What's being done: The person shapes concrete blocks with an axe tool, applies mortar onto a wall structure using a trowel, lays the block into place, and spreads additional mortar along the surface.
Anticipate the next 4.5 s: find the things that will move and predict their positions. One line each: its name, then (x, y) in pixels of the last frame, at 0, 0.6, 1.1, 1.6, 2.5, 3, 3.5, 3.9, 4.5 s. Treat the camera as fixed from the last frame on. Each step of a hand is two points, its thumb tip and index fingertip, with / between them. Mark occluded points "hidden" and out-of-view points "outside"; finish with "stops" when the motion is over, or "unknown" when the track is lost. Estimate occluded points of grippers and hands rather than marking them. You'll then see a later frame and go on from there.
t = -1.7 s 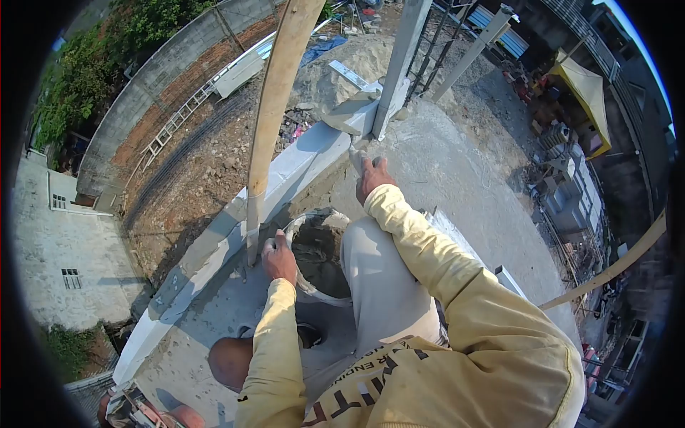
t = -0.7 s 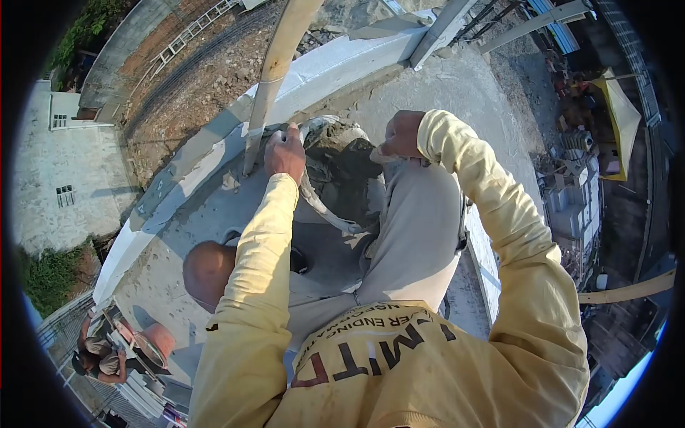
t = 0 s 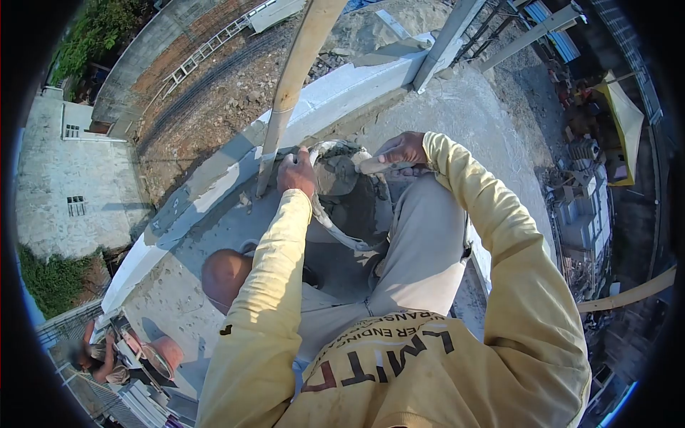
mortar trowel with wooden handle: (353, 171) (369, 82) (366, 81) (408, 79) (359, 210) (389, 148) (390, 70) (393, 58) (320, 108)
right hand: (380, 162)/(377, 158) (409, 106)/(402, 80) (408, 113)/(400, 88) (443, 125)/(443, 101) (377, 198)/(376, 187) (443, 141)/(435, 142) (424, 96)/(423, 71) (408, 80)/(419, 68) (337, 148)/(336, 127)

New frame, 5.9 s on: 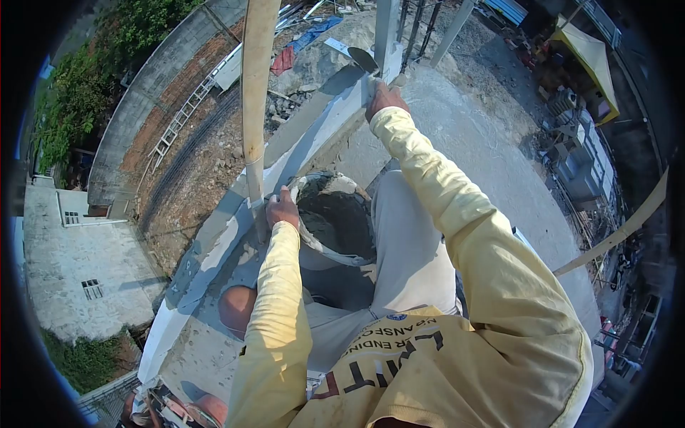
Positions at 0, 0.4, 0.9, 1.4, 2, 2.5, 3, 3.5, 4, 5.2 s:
mortar trowel with wooden handle: (369, 68) (377, 77) (325, 212) (321, 219) (413, 129) (412, 48) (404, 50) (413, 44) (390, 140) (359, 158)
white mortar bucket: (334, 218) (333, 218) (332, 220) (329, 220) (326, 221) (321, 221) (318, 225) (323, 221) (333, 220) (334, 219)
left hand: (283, 186)/(279, 196) (283, 184)/(279, 191) (284, 194)/(280, 184) (279, 194)/(276, 187) (281, 192)/(280, 187) (283, 191)/(278, 191) (278, 190)/(274, 201) (280, 186)/(278, 196) (284, 194)/(281, 184) (282, 192)/(281, 182)
right hand: (374, 101)/(378, 89) (385, 116)/(400, 97) (340, 216)/(339, 209) (344, 206)/(343, 200) (467, 124)/(460, 129) (434, 69)/(438, 59) (423, 74)/(420, 61) (427, 77)/(439, 64) (443, 170)/(440, 144) (400, 139)/(396, 142)

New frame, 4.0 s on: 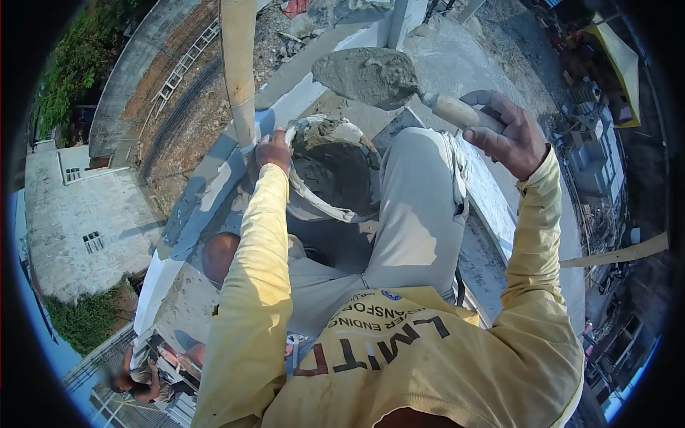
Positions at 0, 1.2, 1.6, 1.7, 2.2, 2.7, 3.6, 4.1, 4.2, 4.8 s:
mortar trowel with wooden handle: (405, 90) (368, 104) (372, 22) (377, 10) (378, 16) (371, 23) (312, 238) stops
white mortar bucket: (334, 169) (335, 167) (335, 167) (334, 168) (333, 170) (339, 167) (352, 213) (306, 235) stops
left hand: (281, 139)/(278, 127) (279, 136)/(278, 126) (281, 135)/(278, 126) (283, 137)/(276, 132) (275, 129)/(274, 138) (282, 126)/(280, 134) (277, 230)/(285, 240) (248, 297)/(259, 294) (257, 310)/(263, 301) (283, 410)/(291, 408)
right hand: (468, 134)/(467, 103) (419, 89)/(413, 92) (404, 31)/(393, 38) (396, 17)/(383, 20) (388, 16)/(373, 20) (367, 32)/(355, 37) (352, 225)/(358, 237) (379, 294)/(380, 293) (411, 276)/(413, 276) (360, 339)/(363, 331)

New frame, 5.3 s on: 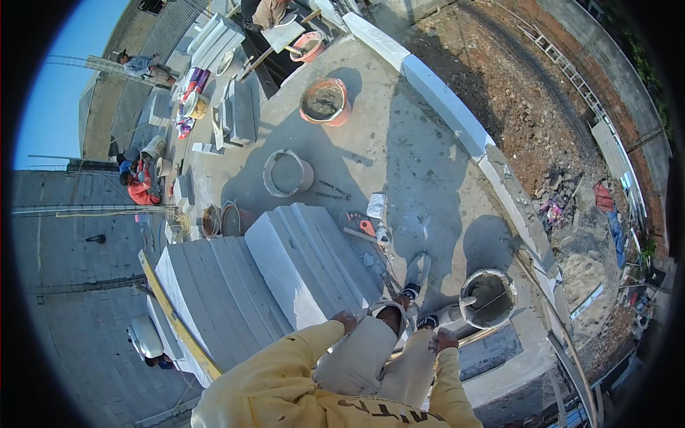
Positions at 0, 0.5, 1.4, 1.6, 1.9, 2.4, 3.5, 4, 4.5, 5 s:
light gray concrete block: (283, 267) (283, 267) (283, 267) (283, 272) (287, 273) (286, 266) (287, 282) (398, 331) (492, 360) (524, 278)
left hand: (355, 318)/(350, 317) (349, 345)/(342, 341) (299, 321)/(291, 333) (301, 321)/(296, 336) (301, 319)/(310, 326) (302, 314)/(310, 320) (283, 299)/(294, 296) (381, 297)/(382, 298) (500, 351)/(492, 341) (564, 331)/(561, 311)
right hand: (440, 329)/(439, 328) (461, 357)/(461, 354) (420, 330)/(421, 330) (389, 313)/(394, 313) (358, 306)/(374, 302) (332, 316)/(352, 298) (323, 326)/(354, 317) (414, 374)/(405, 376) (477, 414)/(466, 400) (548, 337)/(527, 316)

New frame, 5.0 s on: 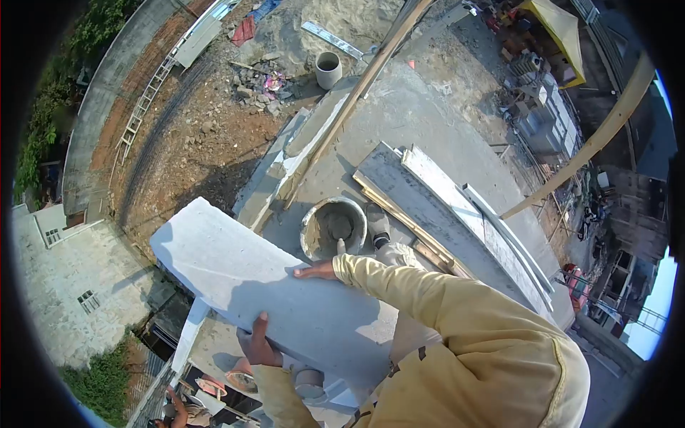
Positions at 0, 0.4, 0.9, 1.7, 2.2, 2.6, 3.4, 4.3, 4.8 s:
light gray concrete block: (268, 294) (229, 264) (223, 207) (290, 94) (319, 84) (327, 83) (328, 85) (322, 92) (315, 99)
left hand: (262, 316)/(254, 305) (215, 295)/(207, 279) (266, 224)/(235, 205) (308, 96)/(288, 75) (344, 85)/(322, 67) (350, 85)/(328, 66) (353, 87)/(331, 66) (344, 94)/(324, 67) (319, 124)/(307, 90)
right hand: (294, 275)/(297, 279) (263, 280)/(265, 267) (340, 275)/(335, 262) (346, 284)/(343, 286) (346, 278)/(342, 282) (344, 278)/(338, 287) (344, 277)/(340, 283) (348, 274)/(346, 277) (347, 275)/(344, 277)

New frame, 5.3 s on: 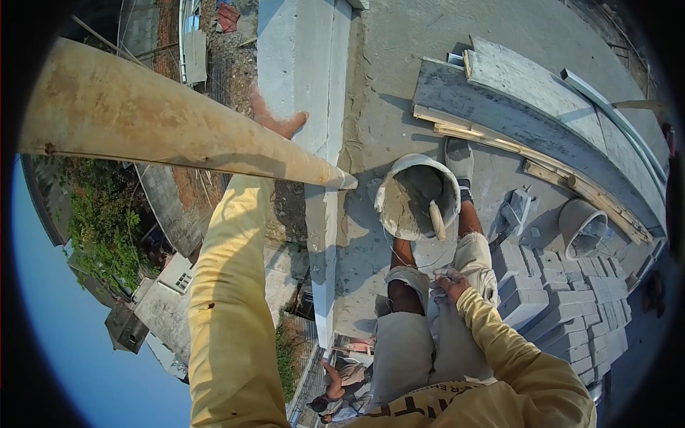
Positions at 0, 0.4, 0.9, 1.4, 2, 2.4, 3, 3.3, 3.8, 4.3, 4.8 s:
light gray concrete block: (296, 64) (297, 56) (274, 57) (269, 44) (272, 45) (271, 57) (297, 59) (300, 58) (302, 60) (299, 68) (298, 77)
left hand: (305, 114)/(258, 80) (302, 114)/(257, 81) (294, 136)/(234, 108) (296, 154)/(254, 122) (298, 154)/(257, 121) (298, 155)/(255, 122) (305, 155)/(259, 126) (300, 150)/(290, 134) (306, 155)/(269, 126) (299, 160)/(288, 139) (294, 157)/(280, 130)
right hand: (437, 276)/(436, 276) (438, 276)/(437, 275) (433, 275)/(433, 275) (425, 277)/(428, 275) (427, 277)/(428, 276) (429, 276)/(430, 274) (432, 273)/(432, 274) (433, 273)/(433, 274) (434, 273)/(434, 274) (430, 264)/(436, 257) (433, 246)/(442, 233)

